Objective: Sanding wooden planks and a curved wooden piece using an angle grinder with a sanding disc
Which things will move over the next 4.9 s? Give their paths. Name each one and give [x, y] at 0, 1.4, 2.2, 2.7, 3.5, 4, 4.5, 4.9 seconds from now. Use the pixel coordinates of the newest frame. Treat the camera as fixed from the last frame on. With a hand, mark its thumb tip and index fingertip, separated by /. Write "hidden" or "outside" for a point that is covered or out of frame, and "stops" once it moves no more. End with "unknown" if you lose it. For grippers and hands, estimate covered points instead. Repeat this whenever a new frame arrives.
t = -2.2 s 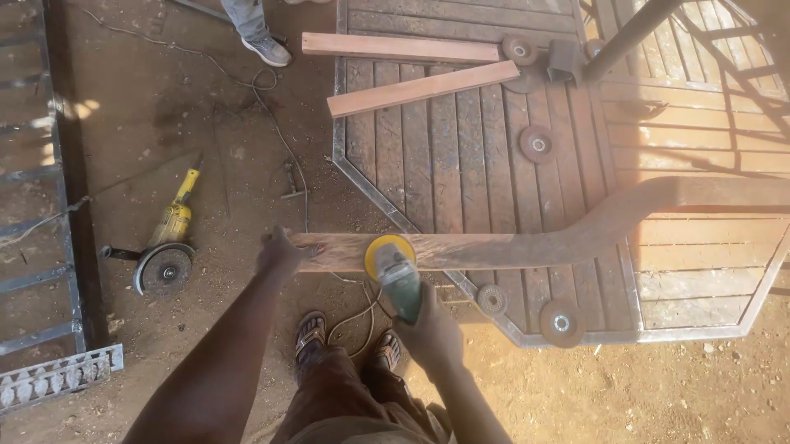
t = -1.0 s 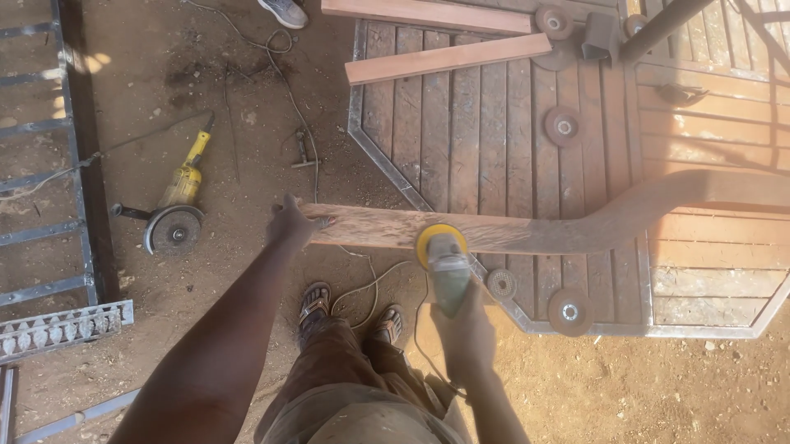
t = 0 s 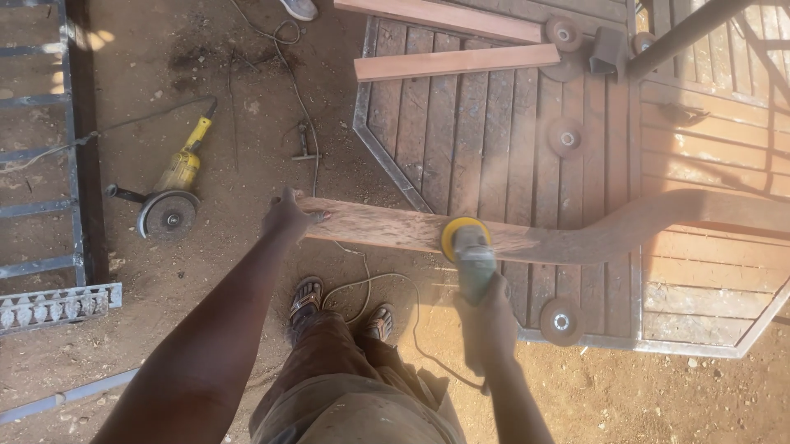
green angle grinder with yellow sanding disc: [474, 268] [529, 261] [336, 223] [374, 234] [665, 266] [560, 277] [649, 278] [520, 279]
long curved wooden piece: [565, 245] [565, 242] [526, 233] [538, 235] [572, 243] [570, 244] stops
left hand: [322, 212]/[297, 195] [289, 192]/[294, 209] [218, 188]/[282, 211] [266, 190]/[249, 191] [455, 254]/[453, 220] [417, 237]/[415, 216] [417, 247]/[417, 211] [413, 248]/[410, 216]
right hand: [460, 299]/[485, 282] [503, 278]/[539, 278] [317, 256]/[344, 248] [364, 272]/[388, 258] [650, 290]/[670, 290] [561, 311]/[572, 287] [623, 294]/[651, 294] [516, 315]/[533, 293]

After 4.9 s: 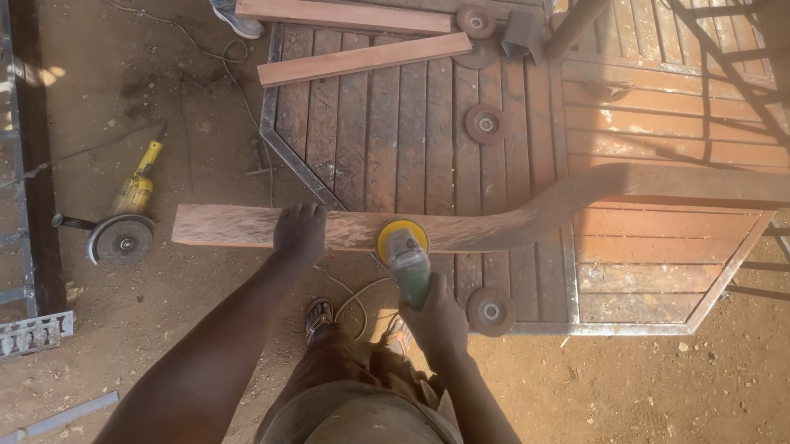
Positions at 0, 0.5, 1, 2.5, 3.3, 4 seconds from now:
green angle grinder with yellow sanding disc: [410, 269] [530, 271] [327, 272] [450, 272] [473, 262] [322, 249]
long curved wooden piece: [484, 232] [481, 233] [489, 233] [472, 229] [457, 231] [466, 229]
left hand: [328, 248]/[321, 216] [324, 252]/[316, 213] [234, 207]/[203, 183] [219, 211]/[195, 204] [213, 209]/[197, 205] [210, 208]/[195, 204]
right hand: [404, 306]/[427, 282] [507, 289]/[529, 297] [316, 310]/[341, 293] [424, 290]/[458, 295] [448, 283]/[480, 283] [314, 285]/[339, 263]

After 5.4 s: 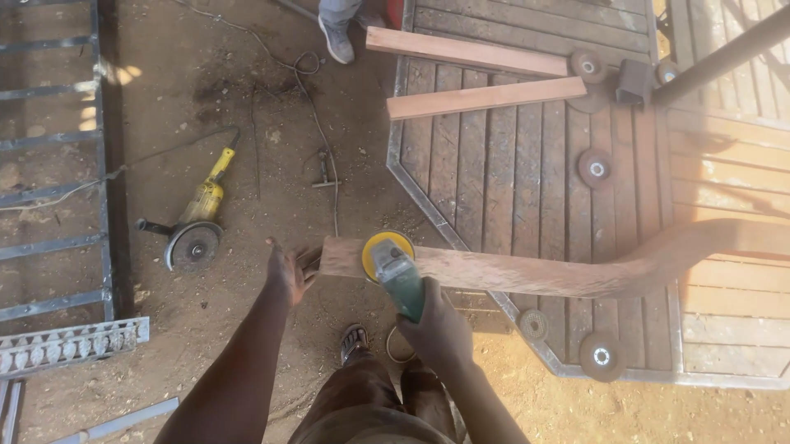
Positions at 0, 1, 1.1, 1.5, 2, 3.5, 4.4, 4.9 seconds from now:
green angle grinder with yellow sanding disc: [400, 281] [677, 329] [657, 325] [549, 268] [533, 253] [477, 252] [478, 242] [556, 261]
long curved wooden piece: [592, 279] [587, 277] [564, 270] [509, 239] stops
left hand: [268, 239]/[309, 245] [486, 290]/[504, 255] [469, 274]/[488, 246] [402, 225]/[420, 188] [395, 222]/[408, 182] [374, 213]/[391, 174] [368, 213]/[382, 173] [369, 214]/[383, 173]
right hand: [401, 319]/[421, 295] [660, 352]/[672, 345] [639, 347]/[647, 341] [530, 292]/[551, 293] [515, 277]/[536, 273] [460, 282]/[476, 277] [452, 264]/[474, 267] [531, 276]/[546, 286]

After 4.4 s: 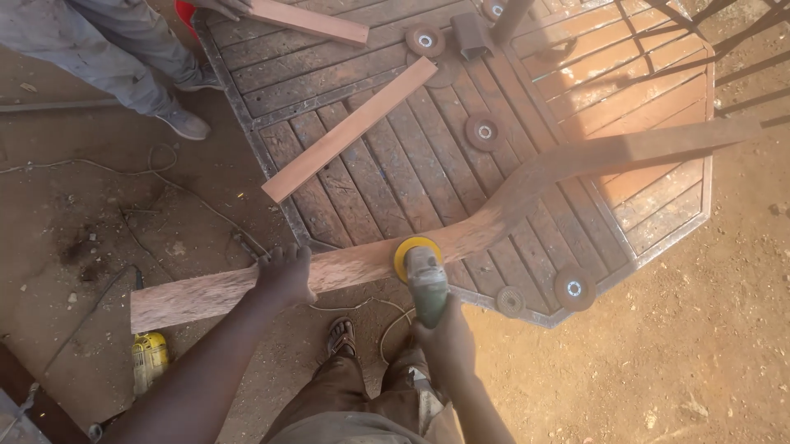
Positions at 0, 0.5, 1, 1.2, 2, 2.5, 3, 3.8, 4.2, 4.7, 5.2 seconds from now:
green angle grinder with yellow sanding disc: [427, 289] [501, 272] [423, 293] [474, 269] [490, 280] [553, 246] [479, 277] [530, 221] [602, 173] [543, 210] [599, 156]
long curved wooden piece: [454, 242] [451, 243] [454, 240] [462, 237] [463, 235] [464, 238] [466, 236] [466, 238] [466, 236] [475, 232] [478, 230]
left hand: [315, 301]/[304, 255] [316, 301]/[305, 254] [313, 299]/[304, 258] [323, 296]/[311, 248] [347, 291]/[335, 251] [354, 291]/[337, 247] [351, 290]/[340, 248] [342, 279]/[334, 249] [345, 272]/[340, 250] [405, 210]/[398, 227] [415, 203]/[407, 218]
right hand: [417, 325]/[437, 312] [488, 300]/[504, 298] [426, 335]/[443, 310] [474, 306]/[489, 289] [503, 313]/[508, 283] [549, 273]/[565, 263] [484, 312]/[496, 287] [537, 253]/[548, 232] [595, 202]/[616, 184] [557, 240]/[559, 211] [595, 181]/[610, 164]

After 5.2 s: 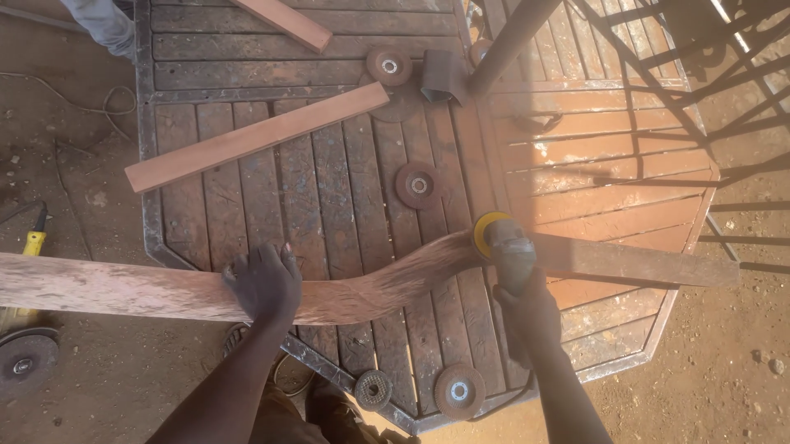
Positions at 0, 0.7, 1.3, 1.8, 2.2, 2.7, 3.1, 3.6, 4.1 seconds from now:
green angle grinder with yellow sanding disc: [512, 261] [412, 293] [532, 275] [466, 295] [529, 287] [446, 313] [530, 289] [409, 333] [454, 325]
left hand: [284, 247]/[272, 260] [278, 256]/[272, 260] [280, 259]/[274, 262] [282, 262]/[275, 261] [283, 259]/[273, 260] [279, 259]/[271, 260] [283, 255]/[273, 261] [271, 251]/[269, 256] [266, 249]/[270, 247]
right hand: [495, 290]/[525, 274] [413, 336]/[433, 299] [508, 296]/[538, 296] [457, 331]/[479, 315] [511, 317]/[531, 320] [441, 353]/[466, 326] [506, 315]/[536, 309] [407, 377]/[431, 338] [438, 362]/[466, 347]

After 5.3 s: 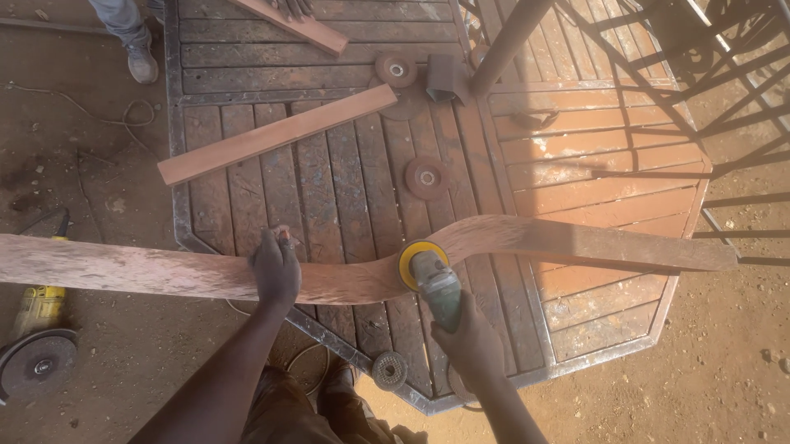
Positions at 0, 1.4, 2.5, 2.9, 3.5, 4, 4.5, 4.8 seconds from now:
green angle grinder with yellow sanding disc: [438, 289] [546, 245] [460, 256] [445, 277] [430, 283] [168, 311] [212, 347] [228, 340]
long curved wooden piece: [368, 282] [376, 283] [376, 282] [374, 283] [365, 283] [331, 290] [325, 289] [317, 291]
left hand: [283, 234]/[288, 232] [315, 247]/[296, 253] [299, 248]/[296, 241] [257, 274]/[231, 252] [214, 281]/[185, 247] [10, 244]/outside [9, 238]/outside outside/[12, 256]
right hand: [434, 325]/[457, 305] [524, 264]/[556, 258] [449, 293]/[469, 282] [440, 313]/[460, 294] [414, 315]/[445, 302] [138, 354]/[185, 339] [176, 380]/[220, 383] [188, 368]/[242, 371]

